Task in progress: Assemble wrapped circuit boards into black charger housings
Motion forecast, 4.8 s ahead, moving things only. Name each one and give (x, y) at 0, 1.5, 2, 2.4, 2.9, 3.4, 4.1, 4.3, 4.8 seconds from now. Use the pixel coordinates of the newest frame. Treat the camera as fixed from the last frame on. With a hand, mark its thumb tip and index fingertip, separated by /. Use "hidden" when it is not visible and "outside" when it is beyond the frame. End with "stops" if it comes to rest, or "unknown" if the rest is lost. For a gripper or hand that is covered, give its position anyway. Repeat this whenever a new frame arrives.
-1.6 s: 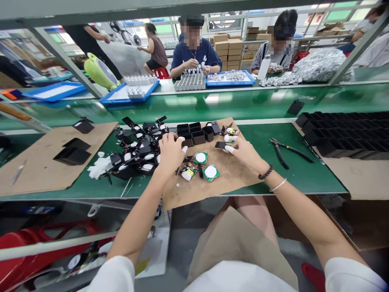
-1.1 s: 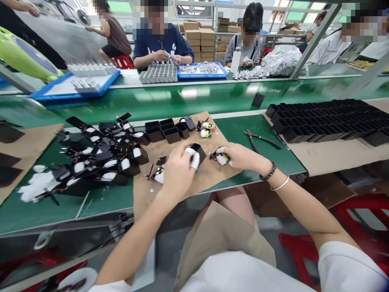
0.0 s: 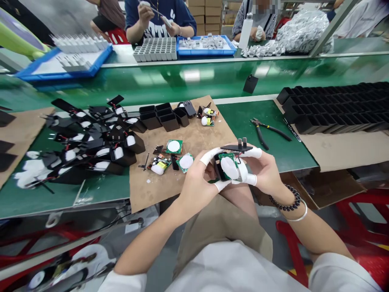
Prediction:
black charger housing: (219, 168) (221, 177) (221, 179) (219, 179) (219, 179) (218, 175) (229, 185) (226, 181) (221, 163)
wrapped circuit board with plug cover: (231, 167) (235, 179) (234, 183) (231, 182) (229, 181) (228, 178) (225, 171) (227, 173) (224, 161)
left hand: (226, 175)/(224, 150) (225, 180)/(233, 154) (224, 179)/(231, 157) (223, 180)/(229, 158) (222, 182)/(229, 160) (224, 181)/(226, 159) (236, 206)/(234, 173) (237, 203)/(233, 170) (226, 172)/(223, 153)
right hand: (231, 182)/(231, 156) (235, 196)/(236, 166) (234, 194)/(234, 170) (230, 196)/(231, 171) (228, 196)/(229, 173) (226, 187)/(224, 166) (239, 164)/(235, 156) (237, 168)/(236, 156) (233, 162)/(226, 159)

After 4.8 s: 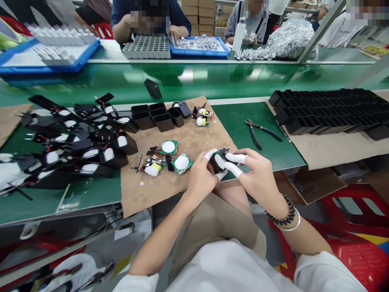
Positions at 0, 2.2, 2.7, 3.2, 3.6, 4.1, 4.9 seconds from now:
black charger housing: (216, 163) (221, 151) (219, 156) (219, 163) (220, 175) (219, 173) (207, 178)
black charger with open plug cover: (153, 88) (93, 76) (68, 193) (55, 181) stops
left hand: (222, 172)/(219, 153) (110, 80)/(92, 74) (91, 194)/(70, 184) (163, 180)/(113, 156) (221, 184)/(213, 162) (226, 181)/(213, 158) (215, 190)/(192, 164)
right hand: (229, 162)/(222, 159) (224, 154)/(220, 147) (219, 158)/(219, 149) (217, 167)/(220, 156) (223, 177)/(223, 168) (216, 178)/(212, 168) (214, 174)/(209, 164)

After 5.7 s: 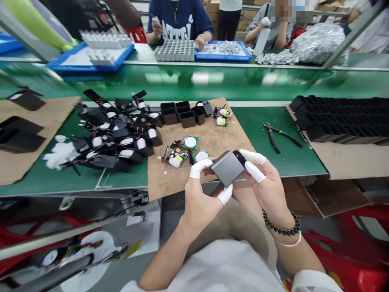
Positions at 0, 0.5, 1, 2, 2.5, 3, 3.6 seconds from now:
black charger housing: (228, 168) (231, 175) (242, 154) (246, 166) (239, 174) (202, 193) (206, 218)
wrapped circuit board with plug cover: hidden hidden hidden hidden hidden (214, 193) (208, 200)
left hand: (227, 182)/(215, 161) (235, 185)/(226, 163) (237, 172)/(230, 152) (244, 176)/(237, 156) (253, 183)/(236, 160) (202, 194)/(208, 185) (193, 225)/(214, 210)
right hand: (243, 162)/(240, 154) (243, 184)/(241, 170) (245, 159)/(239, 153) (254, 165)/(245, 160) (247, 162)/(234, 170) (227, 174)/(231, 184) (196, 181)/(208, 192)

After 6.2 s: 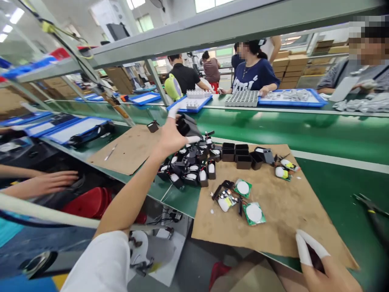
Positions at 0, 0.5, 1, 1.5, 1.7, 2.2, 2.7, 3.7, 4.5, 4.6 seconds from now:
pair of empty black housings: (188, 127) (233, 167) (231, 171) stops
left hand: (199, 141)/(182, 108) (231, 183)/(241, 149) (224, 167)/(226, 145) (223, 177)/(227, 175) (222, 178)/(229, 180) (214, 173)/(211, 161) (199, 168)/(198, 161) (199, 169)/(205, 157) (202, 172)/(208, 166) (208, 185)/(216, 177)

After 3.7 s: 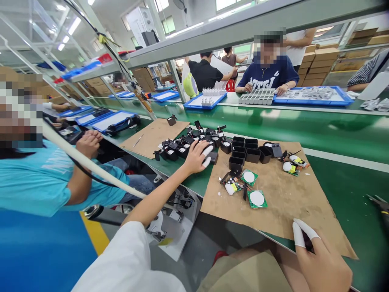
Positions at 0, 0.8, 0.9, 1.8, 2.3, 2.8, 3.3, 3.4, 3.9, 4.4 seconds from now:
wrapped circuit board with plug cover: (257, 199) (257, 199) (257, 199) (257, 199) (257, 199) (257, 199) (270, 201) (281, 203) stops
left hand: (210, 158)/(215, 148) (211, 161)/(218, 156) (216, 172)/(224, 165) (201, 162)/(207, 149) (200, 164)/(204, 156) (230, 192)/(225, 172) (228, 192)/(226, 177) (229, 193)/(228, 178) (260, 210)/(264, 193) (257, 206)/(249, 179)
right hand: (302, 224)/(303, 220) (301, 227)/(302, 224) (301, 228)/(300, 225) (301, 227)/(300, 226) (299, 227)/(300, 229) (284, 222)/(286, 210) (267, 210)/(273, 193) (277, 215)/(281, 197) (292, 162)/(291, 147) (268, 168)/(262, 155)

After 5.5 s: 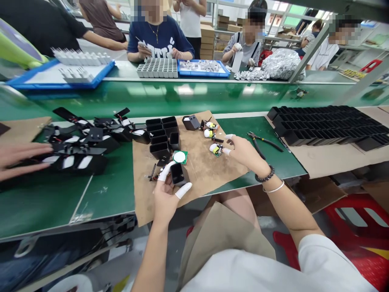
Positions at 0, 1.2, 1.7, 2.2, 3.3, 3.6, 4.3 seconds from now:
wrapped circuit board with plug cover: (216, 148) (236, 196) (245, 203) (235, 207) (217, 189) hidden hidden
black charger housing: (178, 174) (220, 195) (229, 205) (233, 207) (211, 190) (208, 175) (211, 168)
left hand: (189, 182)/(172, 162) (231, 208)/(218, 175) (238, 209)/(236, 181) (243, 216)/(231, 185) (218, 193)/(210, 177) (215, 179)/(202, 166) (201, 181)/(192, 162)
right hand: (225, 148)/(224, 139) (236, 219)/(247, 188) (246, 221)/(265, 201) (242, 224)/(239, 223) (222, 186)/(219, 183) (211, 180)/(208, 172) (212, 175)/(207, 169)

